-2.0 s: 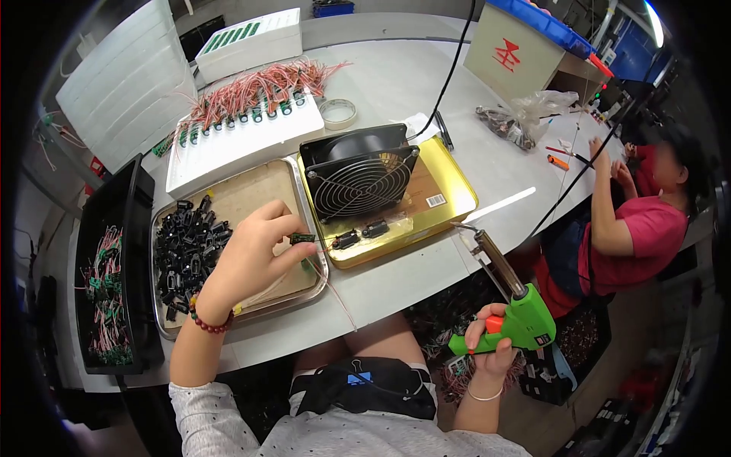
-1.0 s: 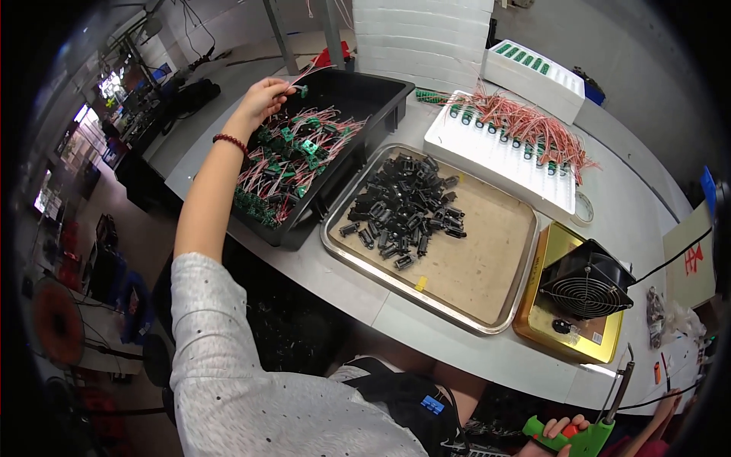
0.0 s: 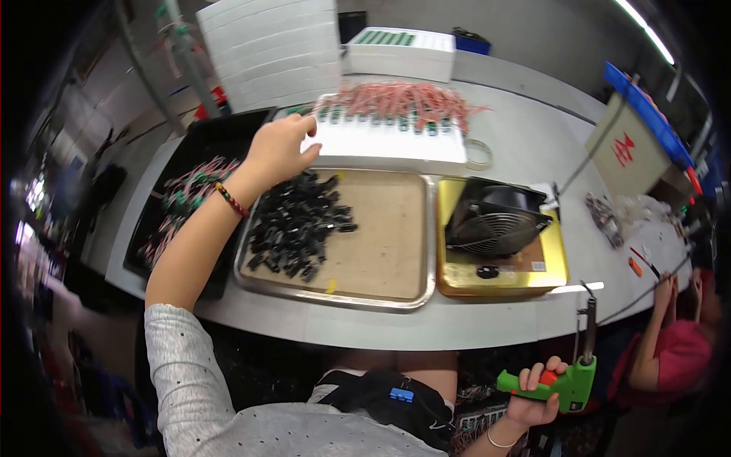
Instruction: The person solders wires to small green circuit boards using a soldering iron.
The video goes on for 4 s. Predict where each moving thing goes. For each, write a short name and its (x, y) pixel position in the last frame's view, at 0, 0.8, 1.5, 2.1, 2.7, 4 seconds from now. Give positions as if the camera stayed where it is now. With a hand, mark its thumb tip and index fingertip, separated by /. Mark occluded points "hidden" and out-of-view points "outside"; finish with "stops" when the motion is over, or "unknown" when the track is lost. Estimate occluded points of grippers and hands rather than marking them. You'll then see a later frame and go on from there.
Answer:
small green circuit board with red and white wires: hidden hidden hidden hidden (402, 109) (471, 281)
left hand: (316, 145)/(308, 136) (414, 121)/(408, 120) (403, 104)/(401, 97) (397, 110)/(400, 112) (402, 112)/(401, 106) (486, 292)/(477, 298)

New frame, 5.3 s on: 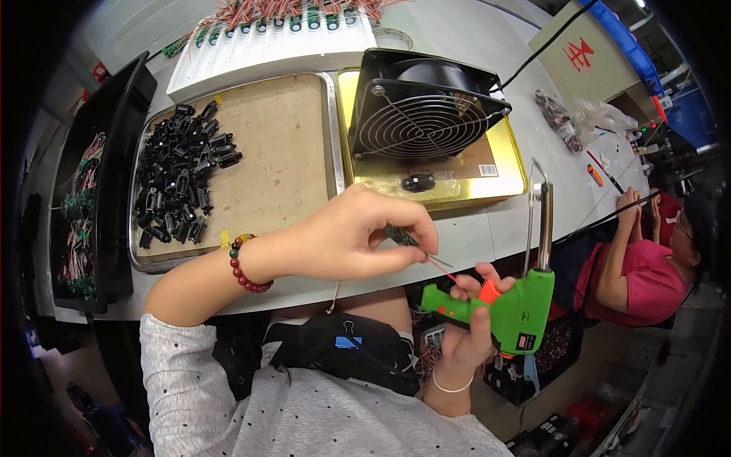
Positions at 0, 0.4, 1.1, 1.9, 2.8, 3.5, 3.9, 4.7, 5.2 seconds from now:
green soldering gun: (520, 311) (511, 304) (509, 325) (510, 321) (522, 328) (496, 304) (492, 302) stops
small green circuit board with red and white wires: (400, 236) (403, 255) (398, 253) (400, 251) (384, 193) (383, 177) stops
left hand: (413, 254)/(423, 251) (415, 275)/(426, 275) (412, 271)/(412, 265) (417, 269)/(418, 264) (406, 208)/(402, 202) (400, 179)/(398, 172) stops
right hand: (485, 308)/(502, 279) (452, 293)/(485, 272) (455, 294)/(492, 282) (454, 293)/(492, 282) (477, 307)/(500, 291) (467, 313)/(472, 280) (467, 313)/(467, 283) (468, 311)/(467, 284) (466, 310)/(462, 290)

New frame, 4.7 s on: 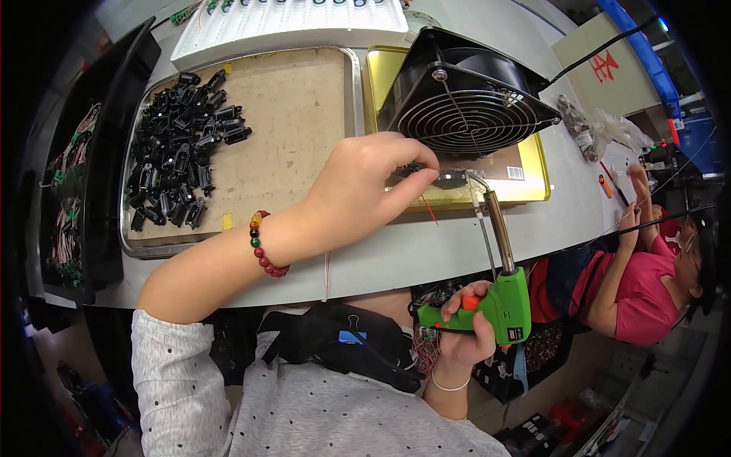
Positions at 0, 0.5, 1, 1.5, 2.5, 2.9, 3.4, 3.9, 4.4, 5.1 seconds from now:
green soldering gun: (505, 305) (502, 305) (497, 304) (494, 307) (492, 309) stops
small green circuit board with red and white wires: (409, 169) (407, 173) (406, 173) (405, 173) (406, 172) (405, 176) (405, 176) (404, 176) (402, 175) (394, 172)
right hand: (479, 315)/(479, 286) (478, 314)/(475, 292) (476, 312)/(470, 293) (471, 314)/(466, 294) (466, 317)/(465, 293) (468, 319)/(468, 292) (462, 319)/(464, 292) (463, 321)/(467, 293) (464, 320)/(466, 289) (459, 321)/(460, 291)

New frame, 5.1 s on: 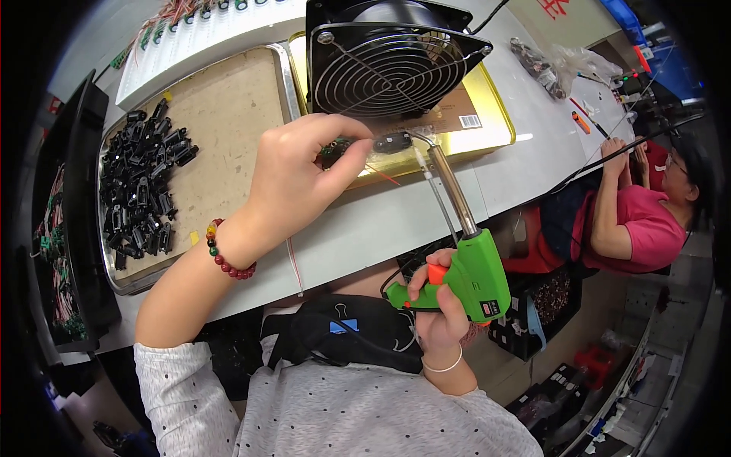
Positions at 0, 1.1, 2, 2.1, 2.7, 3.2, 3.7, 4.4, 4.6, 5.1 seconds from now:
green soldering gun: (476, 274) (464, 273) (465, 278) (466, 280) (469, 297) (478, 303) (497, 300) (473, 289) (472, 287) (466, 290)
small green circuit board with red and white wires: (335, 150) (332, 147) (332, 147) (331, 142) (327, 136) (328, 139) (343, 135) stops
left hand: (363, 144)/(363, 137) (354, 141)/(354, 136) (357, 144)/(356, 140) (356, 141)/(355, 137) (351, 129)/(350, 124) (350, 134)/(352, 127) (412, 316)/(389, 291) (417, 342)/(421, 301) (419, 336)/(423, 295) (415, 335)/(422, 294)
right hand: (443, 289)/(439, 257) (427, 286)/(422, 253) (428, 289)/(429, 256) (428, 291)/(431, 259) (432, 303)/(435, 281) (439, 308)/(439, 285) (472, 325)/(453, 266) (487, 343)/(463, 286) (515, 339)/(505, 324) (477, 338)/(480, 323)

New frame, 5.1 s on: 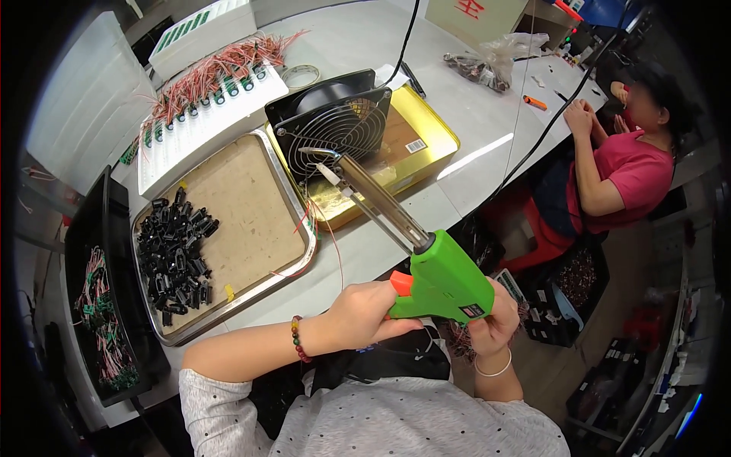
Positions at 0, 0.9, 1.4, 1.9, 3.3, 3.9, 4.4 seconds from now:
green soldering gun: (448, 279) (456, 281) (454, 270) (455, 269) (484, 260) (460, 266) (456, 268)
small green circuit board with red and white wires: (306, 192) (306, 192) (306, 192) (306, 192) (312, 198) (329, 199) hidden
left hand: (418, 329)/(413, 293) (421, 321)/(414, 291) (420, 317)/(412, 286) (422, 315)/(410, 287) (327, 198)/(318, 182) (339, 189)/(333, 188) (342, 184)/(336, 184)
right hand: (467, 315)/(468, 303) (472, 307)/(475, 302) (477, 302)/(478, 297) (404, 343)/(411, 314) (456, 285)/(449, 274) (424, 277)/(425, 255) (420, 277)/(424, 255)

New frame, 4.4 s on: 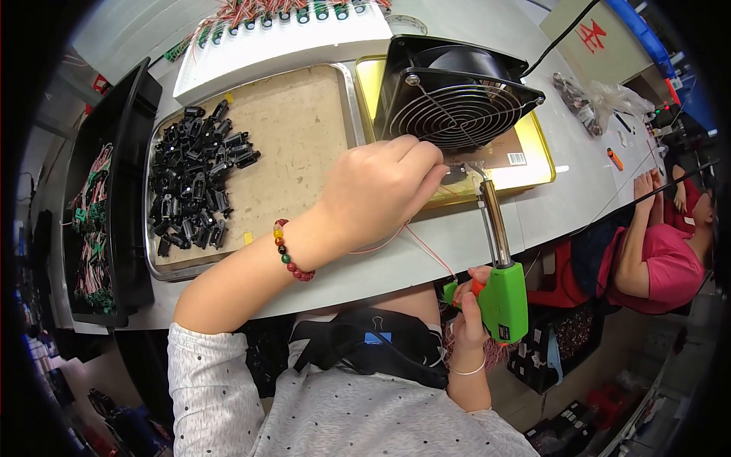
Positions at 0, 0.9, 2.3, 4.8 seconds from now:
green soldering gun: (503, 300) (494, 308) (508, 296) (517, 300)
right hand: (465, 295)/(476, 273) (455, 299)/(473, 275) (474, 301)/(481, 277) (484, 310)/(487, 276)

